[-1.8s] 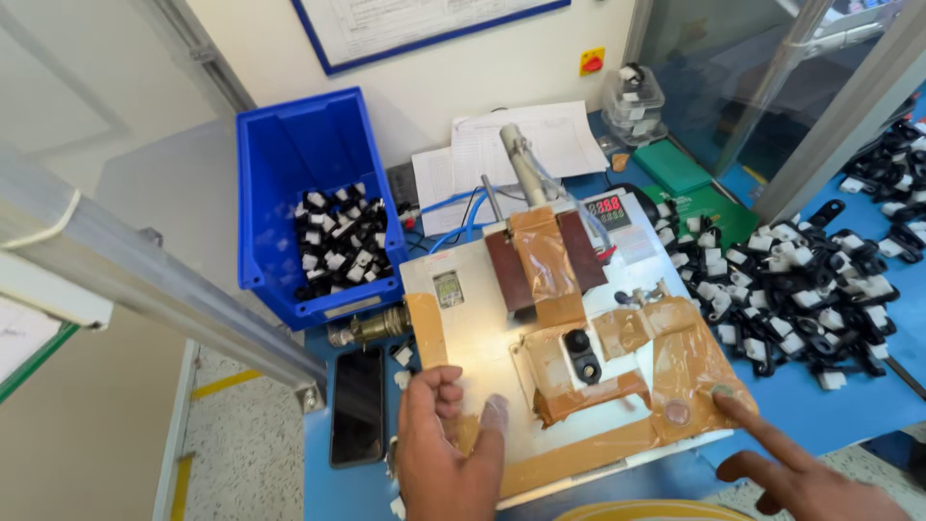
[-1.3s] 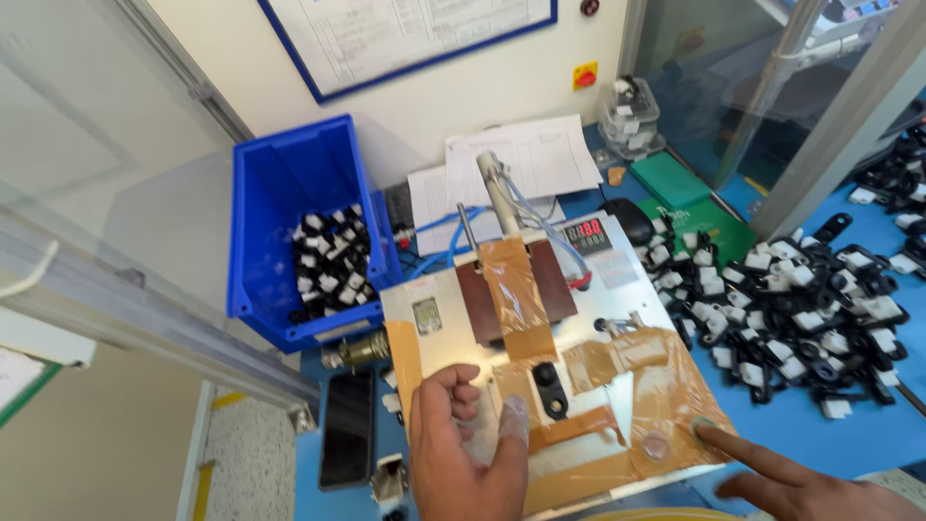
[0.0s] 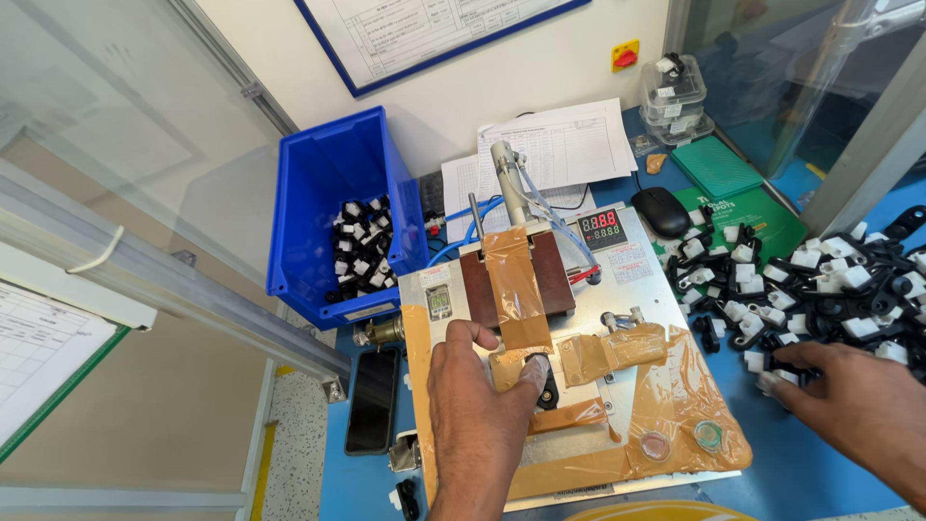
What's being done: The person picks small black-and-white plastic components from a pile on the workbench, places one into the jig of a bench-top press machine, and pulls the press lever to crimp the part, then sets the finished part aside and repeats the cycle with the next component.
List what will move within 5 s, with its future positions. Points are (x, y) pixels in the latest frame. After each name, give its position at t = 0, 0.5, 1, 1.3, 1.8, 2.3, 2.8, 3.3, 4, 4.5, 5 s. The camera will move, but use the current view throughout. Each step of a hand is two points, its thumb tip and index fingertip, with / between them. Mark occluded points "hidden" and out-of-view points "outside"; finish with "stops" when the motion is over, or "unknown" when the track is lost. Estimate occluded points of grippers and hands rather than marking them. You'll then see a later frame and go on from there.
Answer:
black-and-white plastic component: (546, 388) (546, 388) (546, 388) (546, 388) (556, 383) (544, 388) (424, 353) hidden hidden hidden hidden
black-and-white plastic component: (777, 381) (743, 370) outside outside outside (641, 463) (535, 389) (543, 381) stops
left hand: (541, 370)/(490, 343) (539, 373)/(493, 349) (546, 371)/(523, 330) (545, 377)/(522, 334) (552, 382)/(542, 355) (549, 370)/(537, 343) (416, 355)/(402, 338) (358, 275)/(328, 252) (440, 356)/(420, 320) (418, 348)/(400, 313) (446, 369)/(423, 336)
right hand: (771, 388)/(788, 366) (749, 389)/(746, 356) (755, 518)/(746, 492) outside/(759, 505) outside/(732, 512) (672, 462)/(704, 451) (539, 369)/(557, 349) (690, 493)/(728, 436) outside outside outside

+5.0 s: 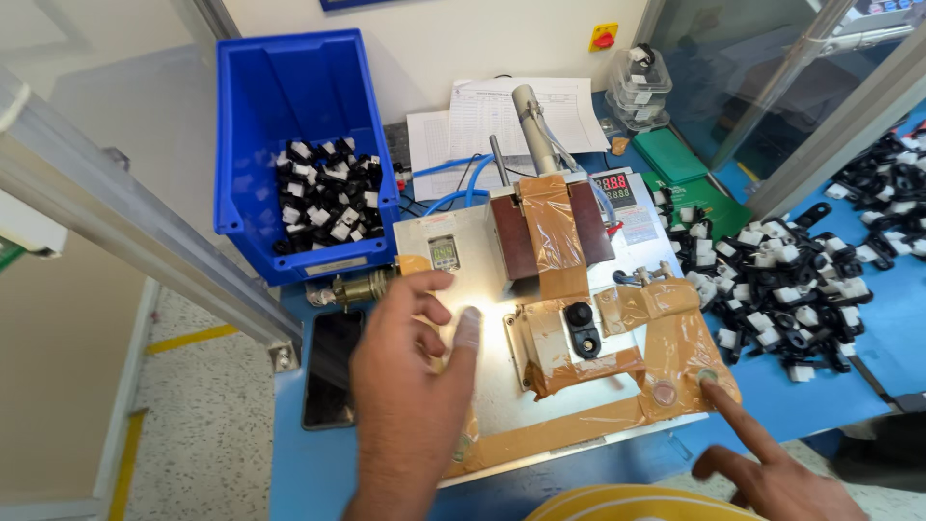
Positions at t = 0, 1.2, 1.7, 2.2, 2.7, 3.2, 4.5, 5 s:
black-and-white plastic component: hidden (652, 304) (650, 299) (676, 293) (721, 460) (715, 436) (697, 470) outside
left hand: (480, 319)/(451, 283) (552, 322)/(497, 330) (550, 318)/(498, 329) (563, 323)/(516, 309) (545, 328)/(507, 320) (573, 339)/(549, 312) unknown
right hand: (728, 499)/(712, 477) (734, 374)/(741, 367) (653, 313)/(652, 291) (683, 306)/(669, 284) (697, 460)/(690, 446) (724, 447)/(695, 409) (718, 482)/(704, 449) outside

